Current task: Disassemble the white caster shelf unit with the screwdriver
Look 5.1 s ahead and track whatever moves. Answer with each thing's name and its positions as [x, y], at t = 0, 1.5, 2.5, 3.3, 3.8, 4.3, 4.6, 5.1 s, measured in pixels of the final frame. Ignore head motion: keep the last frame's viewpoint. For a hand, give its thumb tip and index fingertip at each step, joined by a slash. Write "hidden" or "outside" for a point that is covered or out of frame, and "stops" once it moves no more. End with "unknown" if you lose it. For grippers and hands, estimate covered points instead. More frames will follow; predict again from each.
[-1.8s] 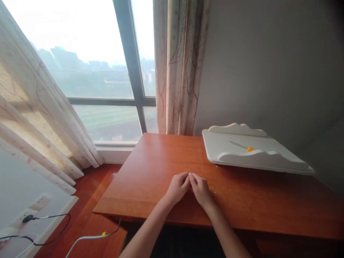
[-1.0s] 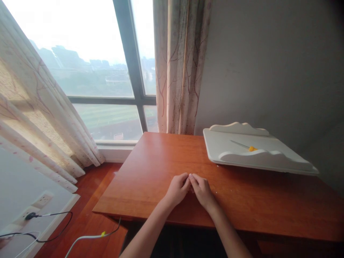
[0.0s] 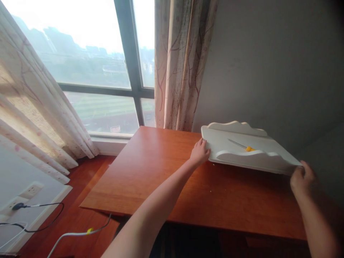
white shelf unit with casters: [246, 147] [192, 162] [185, 164] stops
yellow and black screwdriver: [249, 149] [249, 149] [189, 169] [251, 176] [247, 179] [249, 179] [254, 187] [254, 187]
left hand: [209, 149]/[208, 142] [133, 170]/[139, 160] [131, 176]/[136, 168] [139, 184]/[145, 180] [139, 184]/[145, 179] [130, 168]/[132, 160] [132, 153]/[131, 151] [139, 152]/[139, 158]
right hand: [298, 167]/[298, 160] [246, 199]/[242, 180] [189, 173]/[192, 171] [250, 177]/[253, 180] [245, 181]/[247, 182] [247, 176]/[251, 181] [245, 170]/[245, 173] [237, 167]/[234, 172]

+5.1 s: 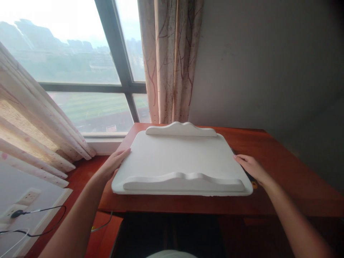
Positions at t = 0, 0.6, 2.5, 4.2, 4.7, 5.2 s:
white shelf unit with casters: [182, 158] [182, 157] [182, 153] [177, 149] stops
yellow and black screwdriver: [252, 180] [252, 180] hidden [272, 152] [258, 152] [231, 158]
left hand: [134, 150]/[135, 156] [135, 148]/[134, 154] [129, 146]/[128, 139] [174, 195]/[183, 188] [196, 180]/[200, 179] [193, 179]/[200, 179]
right hand: [233, 156]/[231, 161] [232, 156]/[228, 160] [238, 151]/[230, 142] [300, 163]/[299, 152] [303, 130]/[289, 122] [266, 130]/[259, 130]

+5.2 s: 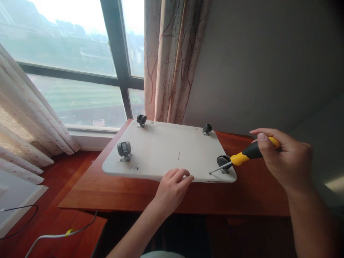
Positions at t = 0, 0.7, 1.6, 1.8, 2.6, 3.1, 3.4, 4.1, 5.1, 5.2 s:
yellow and black screwdriver: [240, 158] [238, 159] [237, 158] [237, 158] [230, 157] [229, 156] [229, 156] [230, 156] [234, 159] [234, 159]
left hand: [187, 179]/[193, 180] [187, 179]/[194, 180] [186, 180]/[194, 180] [187, 180]/[194, 180] [187, 180]/[193, 180] [187, 180]/[194, 180] [189, 180]/[194, 179] [217, 189]/[210, 171] [216, 185]/[211, 172] [218, 186]/[212, 172]
right hand: [259, 136]/[252, 136] [254, 137]/[248, 135] [254, 136]/[248, 136] [254, 136]/[249, 136] [232, 141]/[237, 141] [228, 142]/[229, 139] unknown

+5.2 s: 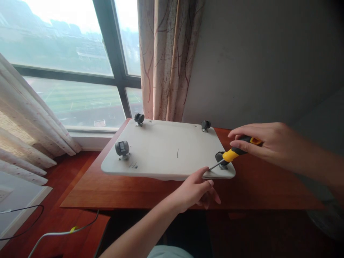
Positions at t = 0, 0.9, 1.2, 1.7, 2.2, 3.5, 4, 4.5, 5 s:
yellow and black screwdriver: [231, 155] [234, 154] [232, 154] [234, 154] [233, 153] [249, 146] [256, 145] [251, 141] [242, 147]
left hand: [216, 182]/[210, 168] [208, 175]/[211, 170] [207, 176]/[210, 170] [208, 176]/[210, 170] [213, 176]/[215, 177] [208, 172]/[209, 171] [212, 168]/[206, 173] [219, 161]/[211, 164] [171, 197]/[169, 202]
right hand: [233, 143]/[228, 141] [240, 141]/[231, 133] [243, 144]/[231, 133] [241, 142]/[234, 130] [248, 145]/[236, 138] [268, 130]/[259, 125] [277, 129]/[270, 126] [270, 129]/[266, 126] [261, 135]/[256, 132]

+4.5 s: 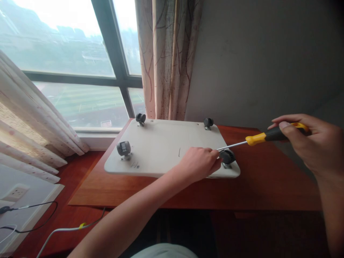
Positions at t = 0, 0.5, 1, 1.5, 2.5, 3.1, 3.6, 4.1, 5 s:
yellow and black screwdriver: [256, 139] [246, 146] [236, 150] [232, 149] [224, 148] [219, 112] [209, 107] stops
left hand: [221, 161]/[213, 164] [174, 196]/[171, 201] [174, 189]/[174, 190] [179, 178]/[182, 180] [183, 192]/[185, 194] [176, 183]/[182, 180] [166, 167]/[171, 167] [168, 168]/[172, 169] [169, 166]/[174, 166]
right hand: [277, 126]/[273, 122] [267, 132]/[261, 130] [254, 135]/[249, 135] [251, 136]/[245, 134] [241, 134]/[235, 134] [228, 98]/[228, 96] [211, 94]/[213, 94] [211, 92]/[214, 94] [205, 91]/[213, 95]

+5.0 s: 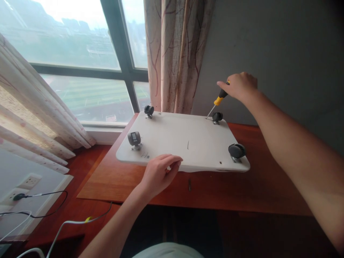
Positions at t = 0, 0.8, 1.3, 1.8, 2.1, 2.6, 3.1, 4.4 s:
right hand: [218, 84]/[225, 89] [213, 90]/[213, 85] [216, 90]/[217, 87] [216, 89]/[217, 85] [217, 90]/[215, 85] [216, 92]/[215, 86] [216, 89]/[219, 83] [216, 90]/[217, 82]

